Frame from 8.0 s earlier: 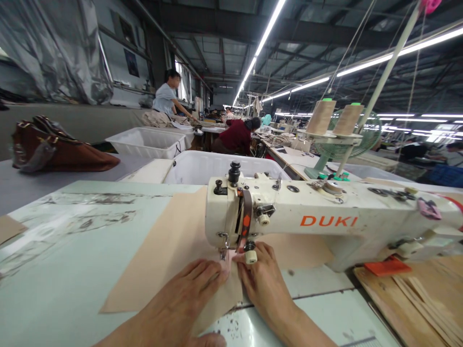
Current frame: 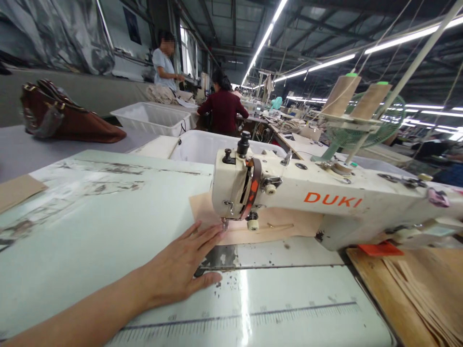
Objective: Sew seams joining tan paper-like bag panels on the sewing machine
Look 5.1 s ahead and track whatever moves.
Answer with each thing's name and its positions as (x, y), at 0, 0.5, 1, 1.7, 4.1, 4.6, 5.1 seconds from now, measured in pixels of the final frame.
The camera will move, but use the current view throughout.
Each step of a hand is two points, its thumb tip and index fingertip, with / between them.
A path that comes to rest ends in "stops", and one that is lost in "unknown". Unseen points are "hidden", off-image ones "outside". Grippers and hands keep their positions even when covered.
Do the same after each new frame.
tan bag panel with zipper: (260, 227) (260, 228) (261, 225) (262, 220) (279, 345) (284, 345) (294, 346)
left hand: (219, 276)/(227, 233) (220, 278)/(227, 234) (216, 274)/(225, 239) (212, 269)/(225, 234) unknown

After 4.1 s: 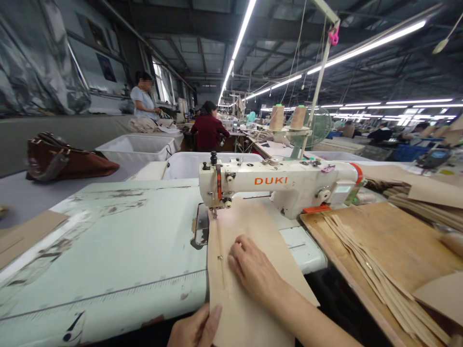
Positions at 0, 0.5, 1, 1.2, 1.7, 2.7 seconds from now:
tan bag panel with zipper: (250, 265) (255, 268) (254, 257) (254, 256) (250, 249) (254, 255)
right hand: (233, 260)/(232, 260) (228, 252)/(219, 256) (229, 318)/(223, 280) (239, 304)/(225, 281) (232, 287)/(226, 300) (231, 300)/(218, 288)

